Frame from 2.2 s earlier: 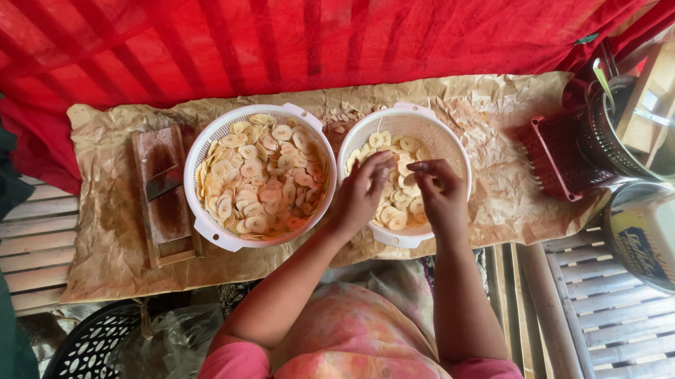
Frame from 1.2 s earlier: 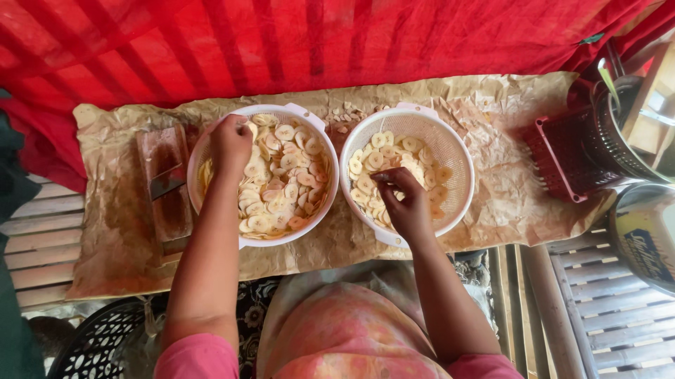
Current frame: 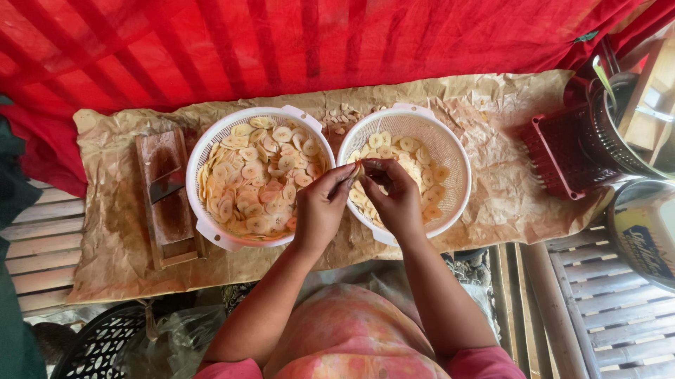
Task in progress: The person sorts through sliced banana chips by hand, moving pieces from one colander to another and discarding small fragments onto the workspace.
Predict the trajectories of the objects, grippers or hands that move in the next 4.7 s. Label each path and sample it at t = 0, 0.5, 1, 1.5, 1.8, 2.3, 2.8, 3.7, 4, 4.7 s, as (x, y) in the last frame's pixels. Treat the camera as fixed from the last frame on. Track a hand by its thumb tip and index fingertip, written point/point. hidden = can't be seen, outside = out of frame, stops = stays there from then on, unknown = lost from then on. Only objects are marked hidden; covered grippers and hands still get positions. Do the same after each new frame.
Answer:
bunch of banana slices: (355, 171) (358, 163) (364, 167) (365, 164) (350, 159) (375, 166) hidden hidden hidden hidden
left hand: (349, 182)/(351, 164) (352, 175)/(350, 160) (361, 181)/(358, 163) (355, 174)/(351, 160) (344, 169)/(338, 153) (372, 183)/(363, 160) (367, 173)/(364, 160) (292, 153)/(291, 150) (336, 159)/(337, 137) (288, 153)/(288, 151)
right hand: (363, 180)/(365, 164) (381, 171)/(379, 158) (376, 171)/(372, 163) (374, 173)/(379, 160) (397, 175)/(396, 160) (380, 172)/(378, 164) (408, 166)/(401, 166) (352, 180)/(353, 171) (363, 172)/(364, 163) (338, 174)/(335, 164)

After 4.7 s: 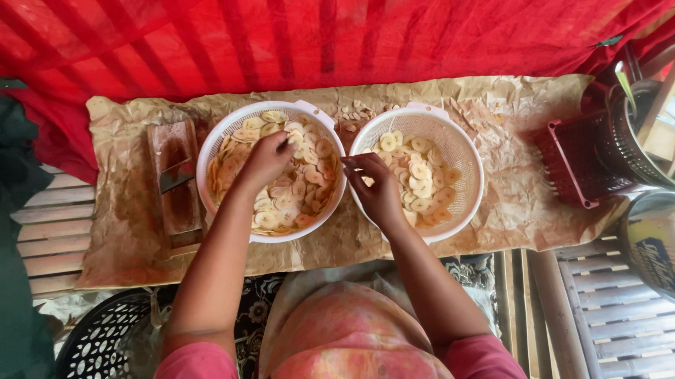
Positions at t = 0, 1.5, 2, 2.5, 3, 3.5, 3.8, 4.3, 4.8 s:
bunch of banana slices: (291, 140) (369, 171) (370, 167) (371, 167) (373, 169) (355, 166) (360, 170) (350, 174) hidden
left hand: (297, 148)/(298, 146) (370, 182)/(378, 184) (361, 167)/(372, 171) (366, 172)/(376, 174) (371, 179)/(375, 161) (349, 169)/(358, 166) (361, 178)/(367, 174) (356, 180)/(361, 174) (373, 176)/(374, 166)
right hand: (347, 171)/(344, 161) (372, 178)/(372, 164) (381, 177)/(386, 164) (379, 179)/(378, 167) (379, 179)/(385, 169) (418, 169)/(421, 166) (392, 189)/(391, 179) (367, 180)/(369, 175) (396, 165)/(402, 160)

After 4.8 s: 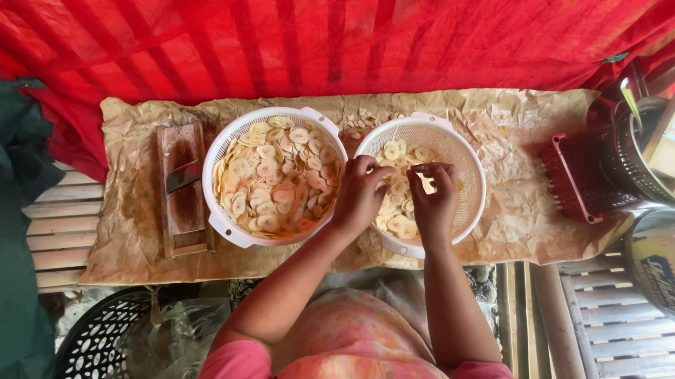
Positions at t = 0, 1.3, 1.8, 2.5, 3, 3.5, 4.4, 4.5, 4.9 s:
bunch of banana slices: hidden (281, 130) (335, 158) (373, 159) (382, 168) (392, 171) (378, 171) (375, 172) (379, 188)
left hand: (386, 183)/(387, 173) (283, 144)/(290, 127) (353, 164)/(349, 153) (385, 161)/(386, 151) (384, 164)/(392, 158) (380, 164)/(393, 158) (376, 170)/(389, 154) (371, 169)/(383, 154) (384, 181)/(388, 178)
right hand: (410, 173)/(415, 169) (381, 184)/(380, 180) (358, 172)/(363, 158) (425, 159)/(422, 160) (393, 182)/(397, 160) (395, 185)/(401, 163) (420, 180)/(423, 174) (434, 178)/(442, 165) (399, 177)/(400, 167)

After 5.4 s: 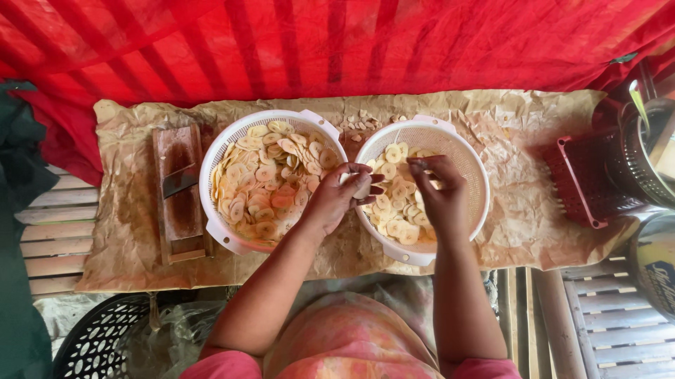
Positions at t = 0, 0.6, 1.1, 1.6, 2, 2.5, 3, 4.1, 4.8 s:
bunch of banana slices: hidden hidden hidden hidden hidden hidden (278, 134) (360, 168) (360, 169)
left hand: (365, 176)/(372, 173) (367, 200)/(379, 174) (357, 176)/(368, 170) (366, 184)/(369, 175) (399, 193)/(395, 173) (266, 155)/(274, 138) (270, 144)/(275, 132) (354, 164)/(356, 163) (355, 165)/(357, 165)
right hand: (412, 168)/(412, 162) (387, 190)/(385, 181) (391, 183)/(395, 174) (396, 181)/(404, 179) (423, 175)/(422, 177) (429, 176)/(430, 176) (373, 186)/(374, 184) (403, 168)/(398, 157) (409, 161)/(407, 158)

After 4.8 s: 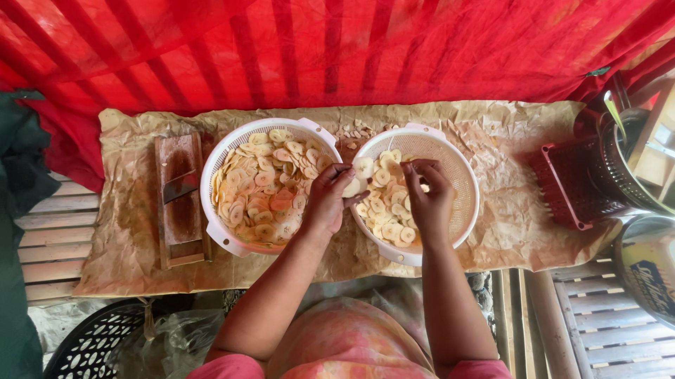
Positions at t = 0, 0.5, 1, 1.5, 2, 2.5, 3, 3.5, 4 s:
bunch of banana slices: (358, 176) (374, 183) (382, 183) (380, 193) (374, 185) (379, 195) (377, 187) (374, 185) (378, 189)
left hand: (353, 171)/(355, 172) (379, 190)/(380, 172) (377, 183)/(377, 175) (379, 177)/(388, 178) (372, 196)/(386, 175) (375, 192)/(387, 179) (370, 182)/(387, 171) (361, 191)/(376, 168) (367, 196)/(383, 172)
right hand: (406, 168)/(404, 165) (385, 177)/(386, 173) (394, 183)/(394, 176) (401, 182)/(400, 174) (377, 204)/(375, 189) (401, 192)/(397, 180) (376, 202)/(379, 188) (396, 193)/(399, 183) (390, 191)/(389, 189)

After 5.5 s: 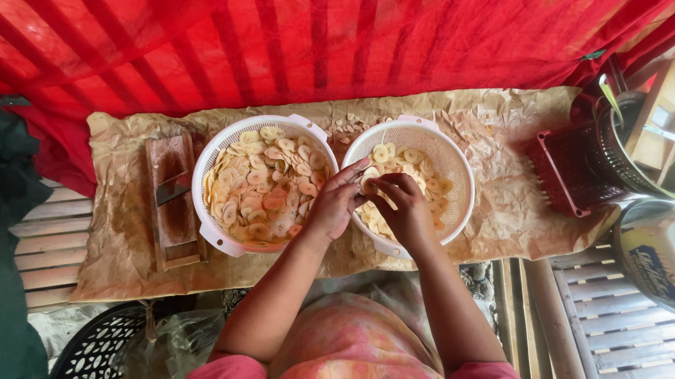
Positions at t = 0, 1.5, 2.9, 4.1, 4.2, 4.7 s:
bunch of banana slices: (370, 181) (370, 179) (358, 170) (371, 164) (374, 167) (378, 172)
left hand: (356, 184)/(367, 161) (361, 185)/(366, 159) (350, 173)/(358, 160) (363, 176)/(368, 162) (371, 180)/(374, 166) (376, 180)/(378, 169)
right hand: (372, 196)/(373, 179) (387, 184)/(388, 176) (409, 170)/(408, 167) (379, 171)/(380, 159) (376, 171)/(377, 161) (386, 174)/(384, 164)

